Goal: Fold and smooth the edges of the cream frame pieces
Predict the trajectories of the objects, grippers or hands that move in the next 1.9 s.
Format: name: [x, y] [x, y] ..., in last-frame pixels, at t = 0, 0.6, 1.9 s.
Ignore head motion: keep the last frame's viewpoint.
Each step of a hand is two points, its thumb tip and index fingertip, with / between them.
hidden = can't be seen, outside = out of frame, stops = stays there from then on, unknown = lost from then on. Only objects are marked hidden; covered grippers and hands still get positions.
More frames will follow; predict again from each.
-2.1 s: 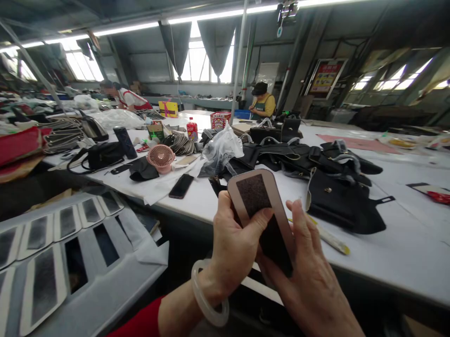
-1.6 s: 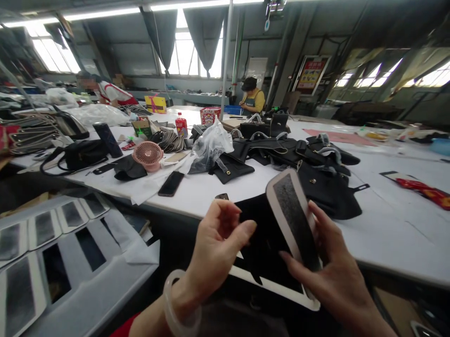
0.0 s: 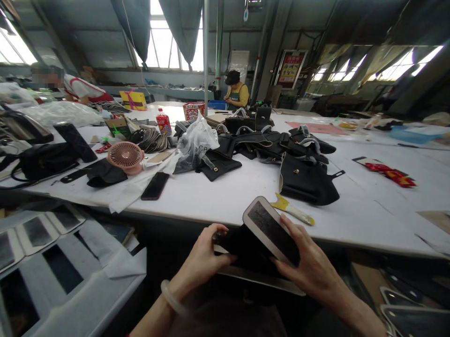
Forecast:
cream-edged panel with dark center: [271, 231] [247, 252] [246, 251]
black bag body with cream lining: [247, 255] [233, 281] [234, 279]
left hand: [230, 255]/[227, 234] [200, 250]/[208, 252] [202, 249]/[221, 260]
right hand: [282, 250]/[282, 215] [262, 269]/[251, 231] [253, 268]/[243, 239]

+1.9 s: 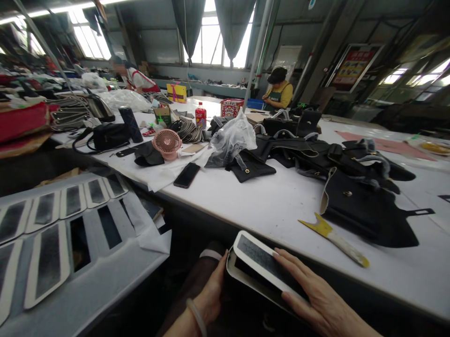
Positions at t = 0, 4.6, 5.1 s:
cream-edged panel with dark center: [276, 271] [288, 289] [288, 292]
black bag body with cream lining: [257, 295] [269, 304] [268, 310]
left hand: [225, 250]/[242, 268] [227, 248]/[239, 257] [226, 249]/[234, 254]
right hand: [283, 294]/[273, 256] [241, 276]/[234, 262] [239, 274]/[233, 260]

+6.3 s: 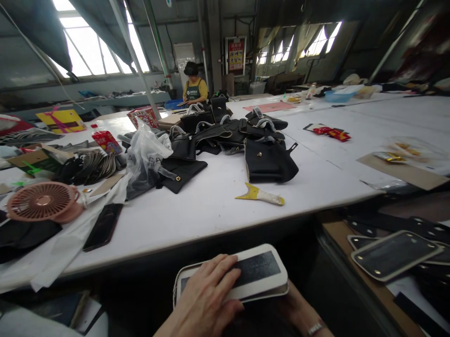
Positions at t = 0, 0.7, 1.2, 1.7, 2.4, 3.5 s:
cream-edged panel with dark center: [234, 277] [233, 287] stops
black bag body with cream lining: [245, 309] [240, 311] [241, 309] [239, 311] [239, 312] [235, 313]
left hand: [240, 304]/[245, 274] [251, 309]/[260, 290] [250, 304]/[260, 288] [253, 301]/[260, 285] [253, 300]/[259, 285] [259, 299]/[258, 285]
right hand: [265, 260]/[259, 275] [270, 258]/[256, 261] [269, 250]/[253, 250] [270, 250]/[258, 266] [266, 252]/[268, 261] [235, 256]/[240, 263]

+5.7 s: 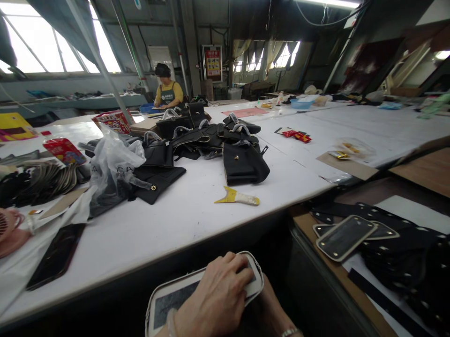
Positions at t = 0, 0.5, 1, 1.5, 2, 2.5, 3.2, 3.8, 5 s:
black bag body with cream lining: [219, 321] [235, 320] [238, 317] [230, 318] [228, 317] [232, 318] [223, 313] [213, 323] [203, 336]
left hand: [244, 292]/[255, 287] [242, 288]/[252, 286] [237, 290]/[249, 286] [260, 310]/[256, 274] [268, 315]/[258, 274] [255, 289]/[253, 281] [258, 301]/[256, 275] [168, 272]/[172, 258] [152, 305]/[173, 293]
right hand: [248, 261]/[247, 270] [256, 274]/[255, 274] [255, 272]/[255, 279] [253, 266]/[255, 281] [256, 267]/[260, 284] [253, 265]/[258, 284] [257, 262]/[245, 254] [249, 258]/[247, 246] [162, 325]/[150, 327]

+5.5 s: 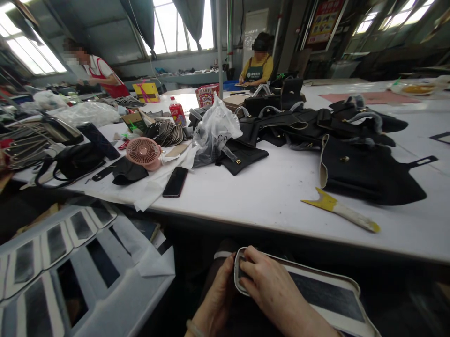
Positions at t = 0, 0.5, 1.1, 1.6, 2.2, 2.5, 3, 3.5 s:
black bag body with cream lining: [285, 321] [286, 319] [290, 313] [293, 322] [296, 321] [310, 315] [296, 300] [300, 317]
right hand: [246, 277]/[237, 274] [249, 279]/[237, 269] [250, 280]/[239, 263] [267, 285]/[258, 269] [303, 257]/[306, 264] unknown

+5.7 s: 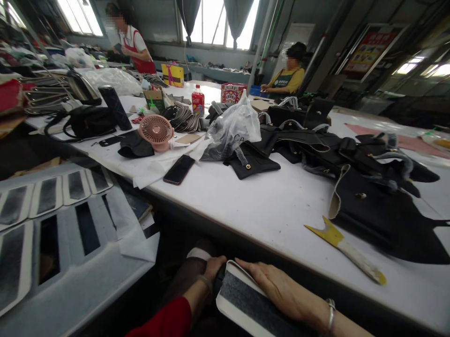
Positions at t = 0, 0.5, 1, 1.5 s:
cream-edged panel with dark center: [259, 309] [255, 304] [267, 311] [286, 323]
black bag body with cream lining: [224, 285] [222, 280] [238, 320] outside
right hand: [252, 270]/[237, 264] [236, 257]/[224, 276] [249, 270]/[235, 255] [307, 305]/[283, 287]

